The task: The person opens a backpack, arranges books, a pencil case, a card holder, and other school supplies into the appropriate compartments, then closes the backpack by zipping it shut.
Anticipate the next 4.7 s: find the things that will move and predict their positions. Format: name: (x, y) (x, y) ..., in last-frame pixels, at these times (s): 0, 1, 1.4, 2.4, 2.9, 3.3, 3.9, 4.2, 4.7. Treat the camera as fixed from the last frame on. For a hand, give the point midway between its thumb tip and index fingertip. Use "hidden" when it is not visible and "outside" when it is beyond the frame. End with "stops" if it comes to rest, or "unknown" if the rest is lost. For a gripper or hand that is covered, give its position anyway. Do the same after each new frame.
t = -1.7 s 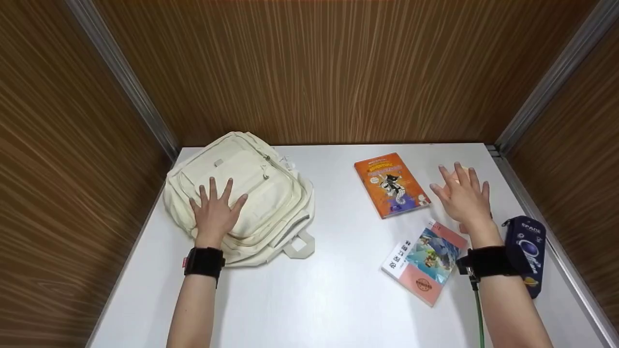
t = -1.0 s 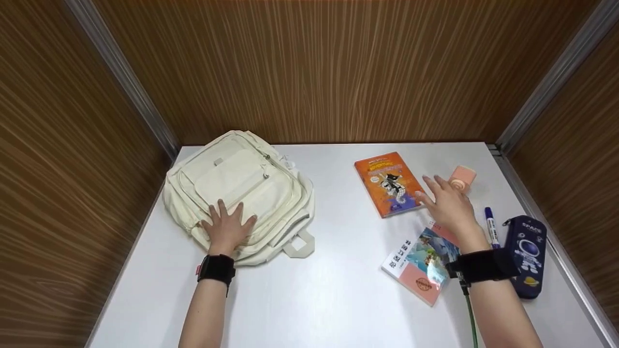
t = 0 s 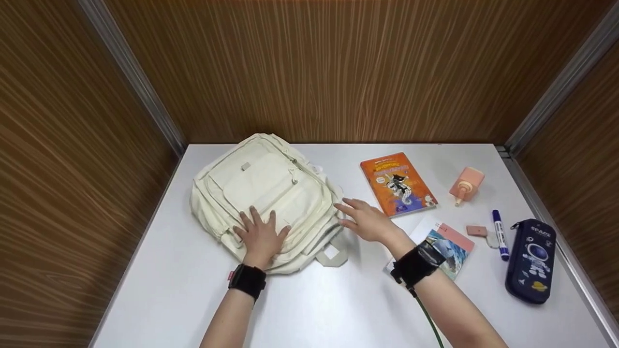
cream backpack: (267, 201) (301, 202) (306, 201) (301, 200) stops
left hand: (287, 216) (310, 219) (306, 216) (322, 235) (323, 237) (324, 237) (319, 225) (314, 218) (314, 218)
right hand: (342, 211) (355, 238) (348, 248) (337, 262) (367, 218) (372, 198) (368, 191) (367, 188) (367, 197)

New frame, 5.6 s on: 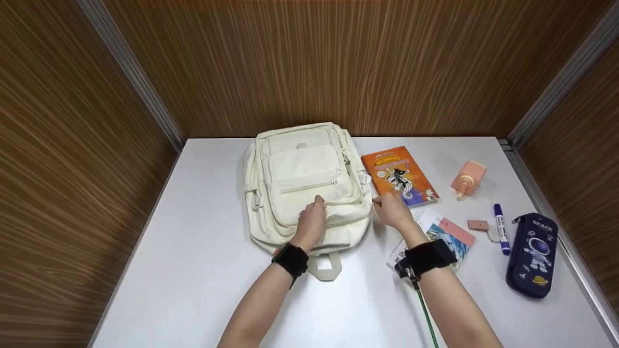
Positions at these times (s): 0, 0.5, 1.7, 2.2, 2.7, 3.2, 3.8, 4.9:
left hand: (330, 204) (335, 219) (333, 220) unknown
right hand: (379, 202) (382, 213) (368, 234) (351, 242) (354, 240) (350, 248) (351, 225) (353, 220)

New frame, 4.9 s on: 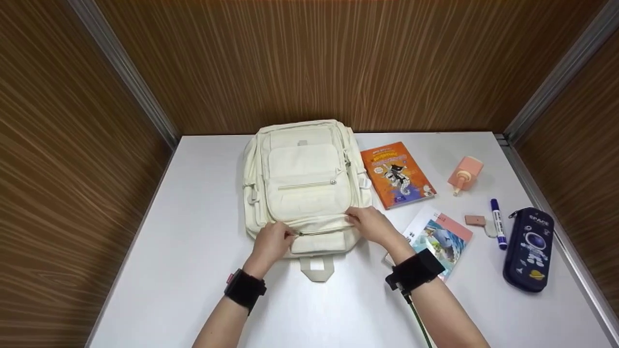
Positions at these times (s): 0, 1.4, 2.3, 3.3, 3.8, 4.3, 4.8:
left hand: (299, 236) (297, 235) (279, 236) (246, 233) (242, 223) (244, 202) (245, 195)
right hand: (351, 216) (315, 223) (320, 226) stops

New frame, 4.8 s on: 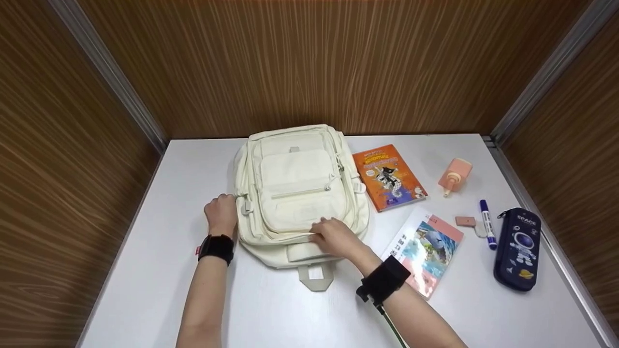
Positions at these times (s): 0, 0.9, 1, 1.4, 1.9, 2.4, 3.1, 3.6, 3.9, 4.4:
left hand: (237, 200) (301, 224) (301, 225) (299, 217) (296, 204) (294, 189) (275, 160) (258, 146) (261, 148) (254, 150)
right hand: (315, 235) (321, 221) (323, 220) (328, 209) (343, 241) (342, 231) (349, 233) (352, 232) (352, 230) (388, 192)

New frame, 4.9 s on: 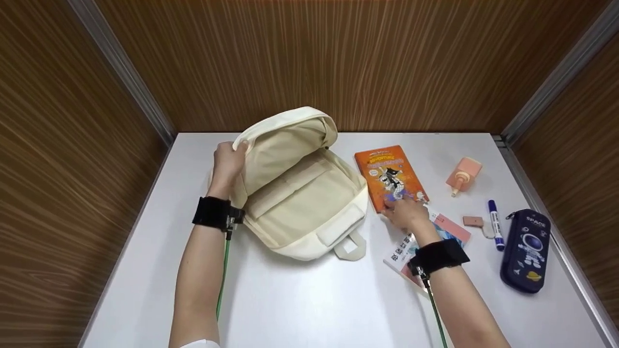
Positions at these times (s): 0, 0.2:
right hand: (389, 203) (401, 197)

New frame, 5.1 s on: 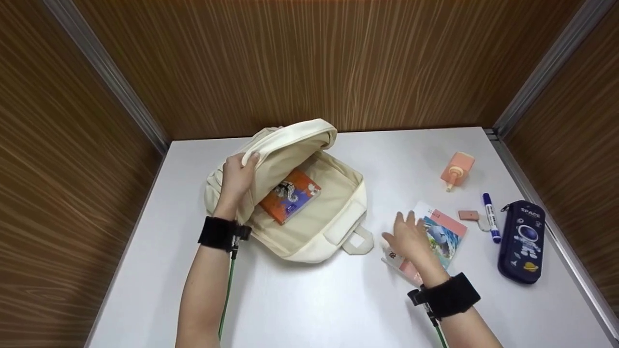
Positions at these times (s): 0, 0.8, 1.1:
pink and white illustrated book: (426, 244) (404, 216) (400, 209)

